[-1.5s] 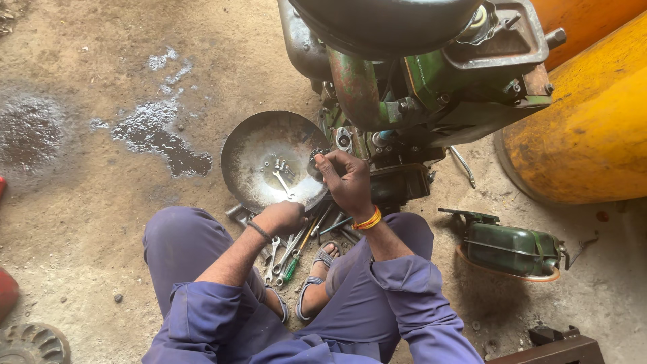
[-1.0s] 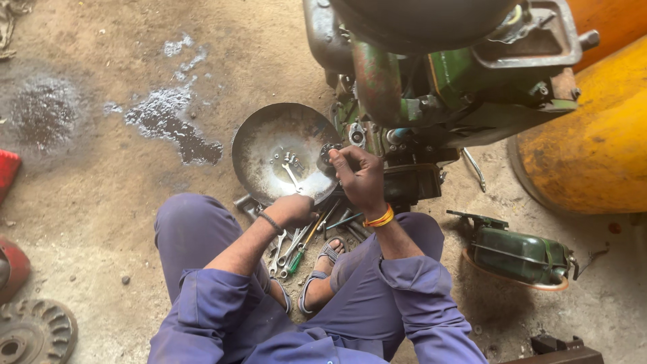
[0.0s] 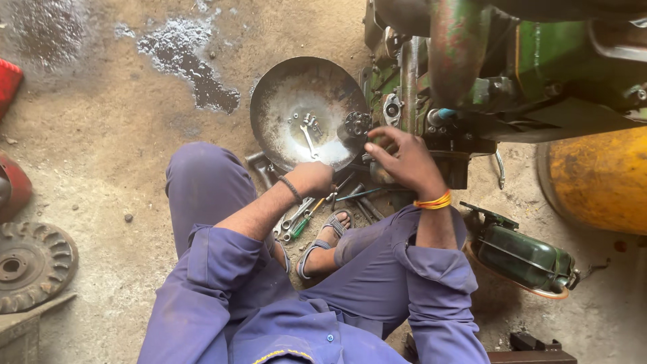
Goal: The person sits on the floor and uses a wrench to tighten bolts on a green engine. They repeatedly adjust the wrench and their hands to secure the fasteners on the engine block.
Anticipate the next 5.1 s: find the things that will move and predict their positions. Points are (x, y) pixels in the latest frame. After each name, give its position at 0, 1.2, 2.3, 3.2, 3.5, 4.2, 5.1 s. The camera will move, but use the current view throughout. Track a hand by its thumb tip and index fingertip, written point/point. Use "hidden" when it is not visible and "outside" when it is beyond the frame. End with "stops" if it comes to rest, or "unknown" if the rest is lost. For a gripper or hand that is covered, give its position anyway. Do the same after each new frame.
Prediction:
thin bent metal pipe: hidden (414, 137) (419, 139) (419, 136) (427, 138) (439, 134) (439, 134)
left hand: (334, 192)/(323, 184) (333, 194)/(332, 187) (340, 196)/(335, 189) (339, 166)/(336, 152) (344, 174)/(344, 160) (345, 172)/(343, 162) (331, 163)/(330, 156)
right hand: (372, 149)/(374, 141) (422, 130)/(418, 128) (455, 110)/(431, 125) (436, 112)/(428, 132) (446, 112)/(438, 134) (461, 107)/(451, 129) (450, 125)/(448, 123)

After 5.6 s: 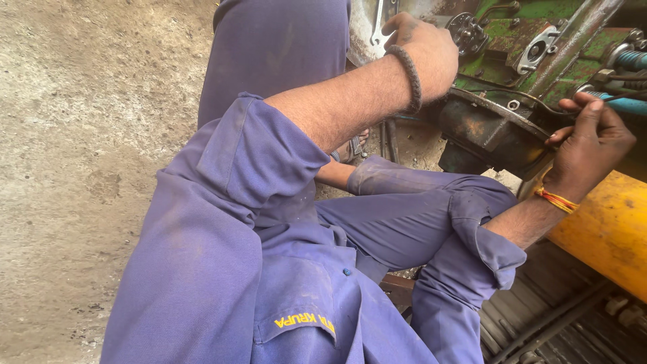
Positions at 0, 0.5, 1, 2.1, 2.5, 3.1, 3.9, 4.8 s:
left hand: (423, 79)/(421, 66) (416, 83)/(419, 68) (418, 79)/(420, 66) (418, 80)/(419, 63) (419, 86)/(417, 70) (421, 87)/(421, 71) (422, 90)/(423, 75) (463, 66)/(490, 26)
right hand: (595, 102)/(575, 99) (605, 102)/(574, 103) (602, 101)/(574, 103) (597, 102)/(574, 103) (599, 111)/(575, 108) (609, 114)/(581, 109) (604, 117)/(581, 109) (589, 104)/(579, 99)

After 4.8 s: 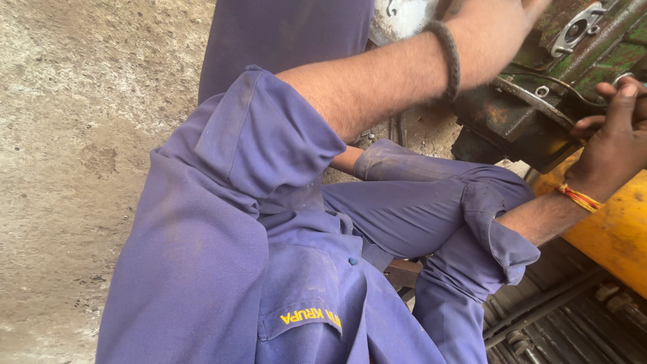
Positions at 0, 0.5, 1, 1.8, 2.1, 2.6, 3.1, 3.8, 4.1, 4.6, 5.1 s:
thin bent metal pipe: (591, 103) (584, 101) (561, 101) (587, 101) (604, 106) (610, 117) (601, 122) (598, 134) stops
left hand: (489, 41)/outside (428, 45)/(429, 34) (390, 122)/(385, 127) (415, 77)/(406, 76) (498, 27)/(491, 30) (511, 33)/(502, 41) (535, 58)/(528, 57) (536, 113)/(522, 75) stops
right hand: (629, 91)/(617, 84) (641, 87)/(638, 78) (633, 66)/(621, 71) (626, 83)/(629, 78) outside outside outside outside/(645, 138) outside outside outside

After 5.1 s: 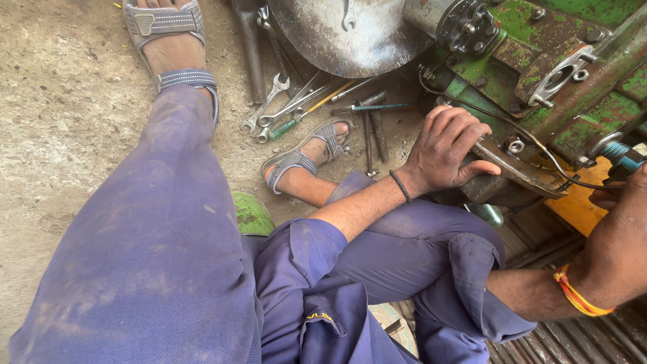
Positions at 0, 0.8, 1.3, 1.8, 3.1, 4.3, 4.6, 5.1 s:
left hand: (498, 174)/(485, 129) (499, 174)/(484, 128) (498, 173)/(484, 126) (398, 90)/(411, 68) (450, 83)/(459, 85) (406, 167)/(428, 166) stops
right hand: (641, 181)/(626, 174) (636, 184)/(622, 175) (636, 189)/(622, 179) (634, 197)/(619, 186) (639, 218)/(617, 203) (638, 222)/(613, 205) (638, 222)/(615, 205) (642, 212)/(617, 201)

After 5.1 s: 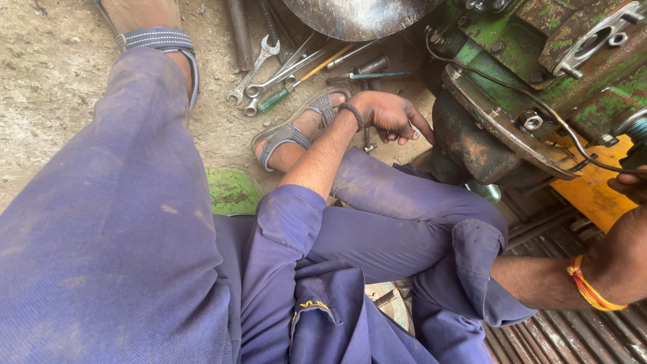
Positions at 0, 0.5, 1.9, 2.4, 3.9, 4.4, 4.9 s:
thin bent metal pipe: (590, 160) (590, 160) (593, 158) (593, 157) (589, 158) (574, 130) (537, 94)
left hand: (413, 140)/(431, 140) (377, 118)/(378, 120) (356, 116)/(351, 120) (358, 117)/(352, 120) (358, 116)/(352, 118) (359, 113)/(354, 120) (358, 112)/(348, 105)
right hand: outside/(633, 181) outside/(627, 185) (639, 148)/outside (619, 144)/outside (562, 140)/(576, 124) (560, 135)/(564, 117) (524, 97)/(530, 81)

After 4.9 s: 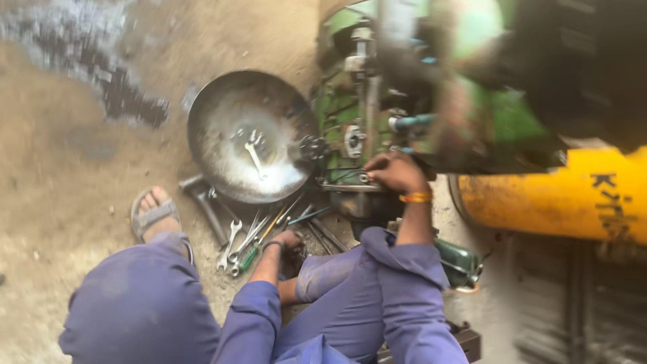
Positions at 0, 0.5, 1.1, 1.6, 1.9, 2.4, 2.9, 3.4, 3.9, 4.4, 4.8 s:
thin bent metal pipe: (376, 172) (371, 172) (371, 169) (372, 172) (375, 172) (379, 172) (383, 172) (383, 168) (388, 171) stops
left hand: (311, 243)/(304, 244) (301, 250)/(291, 238) (305, 245)/(289, 247) (310, 185)/(307, 184) (373, 176)/(366, 163) (372, 182)/(366, 163) (243, 183)/(241, 184) (270, 239)/(262, 234) (242, 229)/(235, 227) (244, 207)/(238, 206) (276, 185)/(269, 168)
right hand: (370, 176)/(369, 169) (365, 163)/(371, 158) (373, 150)/(365, 152) (377, 153)/(368, 153) (378, 154)/(370, 151) (371, 154)/(367, 152) (388, 156)/(381, 159) (394, 147)/(385, 152) (404, 150)/(395, 156) (405, 150)/(398, 153) (401, 150)/(392, 152)

